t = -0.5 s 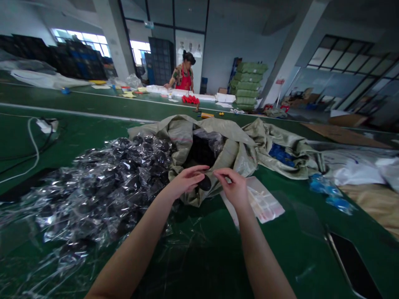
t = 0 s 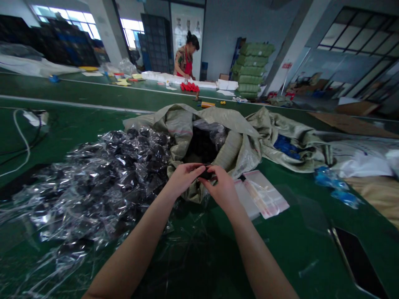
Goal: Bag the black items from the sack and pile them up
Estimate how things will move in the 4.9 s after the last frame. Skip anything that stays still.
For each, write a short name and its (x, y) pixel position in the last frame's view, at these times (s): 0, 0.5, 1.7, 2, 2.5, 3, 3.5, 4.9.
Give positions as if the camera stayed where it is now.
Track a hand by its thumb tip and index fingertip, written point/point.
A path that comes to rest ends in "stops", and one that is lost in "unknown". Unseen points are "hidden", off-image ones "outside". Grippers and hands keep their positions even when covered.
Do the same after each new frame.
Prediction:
round black item: (205, 174) (204, 173) (218, 183) (226, 178) (230, 185) (228, 197) (222, 181) (214, 178)
left hand: (206, 167)/(205, 168) (201, 169)/(203, 169) (210, 176)/(211, 176) (203, 173)/(201, 172) (200, 174)/(197, 178) (197, 177)/(195, 183) (196, 170)/(193, 173) (207, 175)/(202, 181)
right hand: (201, 178)/(205, 171) (205, 178)/(205, 168) (217, 171)/(210, 173) (217, 173)/(213, 179) (217, 178)/(217, 188) (216, 188)/(217, 198) (210, 181)/(216, 176) (211, 182)/(211, 171)

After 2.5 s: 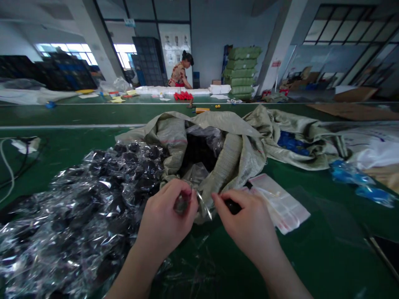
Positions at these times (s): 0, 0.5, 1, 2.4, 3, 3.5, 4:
round black item: (233, 205) (231, 225) (222, 199) (212, 194) (208, 193) (208, 194) (206, 190)
small clear plastic bag: (196, 195) (185, 198) (193, 196) (195, 193) (195, 190) (192, 181) (185, 179)
left hand: (192, 194)/(189, 201) (186, 202)/(184, 211) (190, 187)/(187, 190) (203, 192)/(199, 199) (199, 189)/(194, 198) (201, 190)/(197, 197) (201, 188)/(198, 193)
right hand: (215, 196)/(217, 209) (214, 213)/(217, 227) (207, 200)/(215, 193) (209, 200)/(207, 186) (209, 203)/(208, 188) (208, 201)/(206, 188) (206, 195)/(204, 185)

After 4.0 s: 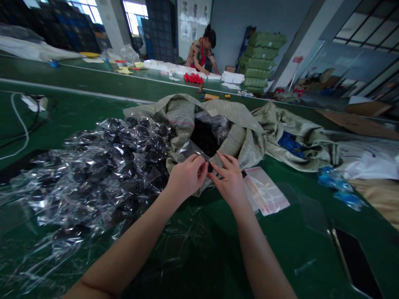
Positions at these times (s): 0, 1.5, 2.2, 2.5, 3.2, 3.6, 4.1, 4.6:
round black item: (209, 168) (215, 166) (208, 163) (205, 161) hidden hidden (207, 192) (206, 192)
small clear plastic bag: (193, 155) (212, 168) (214, 169) (207, 170) (201, 195) (201, 182) (207, 187) (206, 184)
left hand: (206, 165)/(202, 169) (210, 170)/(211, 175) (203, 163)/(206, 172) (200, 171)/(203, 179) (199, 194)/(195, 193) (203, 186)/(196, 179) (202, 192)/(200, 191) (197, 176)/(197, 177)
right hand: (208, 172)/(208, 163) (225, 165)/(229, 157) (222, 162)/(219, 164) (213, 161)/(211, 164) (203, 183)/(200, 183) (206, 178)/(203, 177) (215, 179)/(209, 176) (220, 176)/(212, 170)

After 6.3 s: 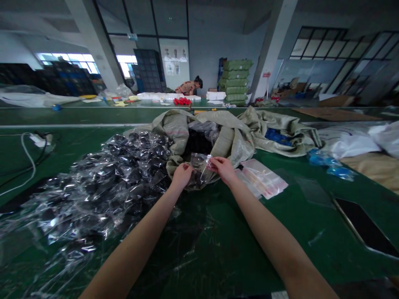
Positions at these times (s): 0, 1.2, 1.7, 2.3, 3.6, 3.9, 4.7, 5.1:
round black item: (205, 176) (206, 176) (210, 174) (215, 171) (206, 178) (206, 182) (206, 179) (209, 181)
small clear plastic bag: (202, 168) (205, 172) (206, 165) (210, 162) (205, 173) (204, 176) (202, 173) (209, 177)
left hand: (192, 167)/(190, 168) (201, 160)/(202, 161) (189, 149)/(189, 149) (181, 159)/(178, 160) (197, 167)/(199, 171) (199, 170)/(200, 175) (197, 170)/(199, 174) (201, 173)/(202, 177)
right hand: (209, 158)/(210, 160) (207, 161)/(205, 165) (213, 153)/(211, 158) (219, 147)/(217, 151) (210, 172)/(212, 172) (213, 174)/(215, 174) (213, 180)/(214, 182) (216, 174)/(218, 176)

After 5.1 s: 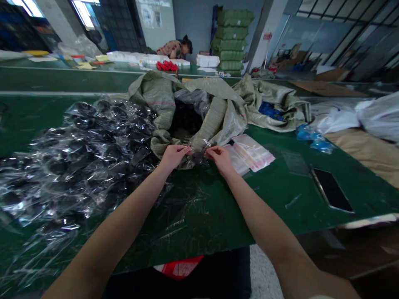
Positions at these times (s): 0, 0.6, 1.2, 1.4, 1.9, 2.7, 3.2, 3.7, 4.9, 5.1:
small clear plastic bag: (198, 153) (196, 159) (195, 159) (195, 160) (194, 161) (197, 162) (197, 163) (198, 164) (199, 157) (199, 153)
left hand: (190, 148)/(191, 153) (191, 153)/(192, 150) (192, 154)/(191, 152) (193, 154)/(193, 153) (188, 149)/(185, 158) (194, 160)/(191, 166) (195, 163)/(192, 167) (195, 165)/(190, 168) (195, 160)/(193, 163) (195, 156)/(193, 158)
right hand: (206, 150)/(208, 151) (208, 152)/(208, 152) (215, 144)/(209, 154) (210, 147)/(208, 155) (206, 154)/(205, 155) (207, 160)/(206, 158) (206, 162)/(206, 161) (206, 163)/(207, 160) (204, 159)/(205, 155) (205, 155)/(207, 152)

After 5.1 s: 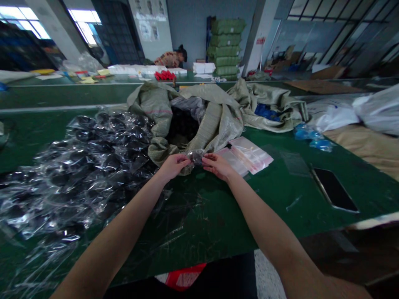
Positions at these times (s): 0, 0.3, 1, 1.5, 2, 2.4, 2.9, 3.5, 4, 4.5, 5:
round black item: hidden hidden hidden hidden (184, 125) (182, 148) hidden hidden hidden hidden hidden
small clear plastic bag: hidden (231, 162) (231, 162) (231, 162) (230, 164) (227, 163) (188, 139) (181, 138) (171, 125) (169, 117) (157, 109)
left hand: (192, 162)/(190, 164) (193, 159)/(191, 163) (124, 106)/(108, 104) (193, 137)/(190, 133) (188, 128)/(182, 128) (186, 148)/(181, 152) (190, 135)/(193, 140) (187, 140)/(190, 146) (178, 131)/(179, 136) (175, 131)/(177, 136) (160, 129)/(163, 135)
right hand: (201, 159)/(204, 157) (201, 158)/(206, 159) (217, 153)/(218, 154) (222, 159)/(221, 160) (221, 153)/(223, 157) (225, 143)/(227, 148) (195, 131)/(200, 134) (192, 134)/(190, 136) (184, 131)/(197, 127) (192, 126)/(196, 136) (189, 128)/(193, 141)

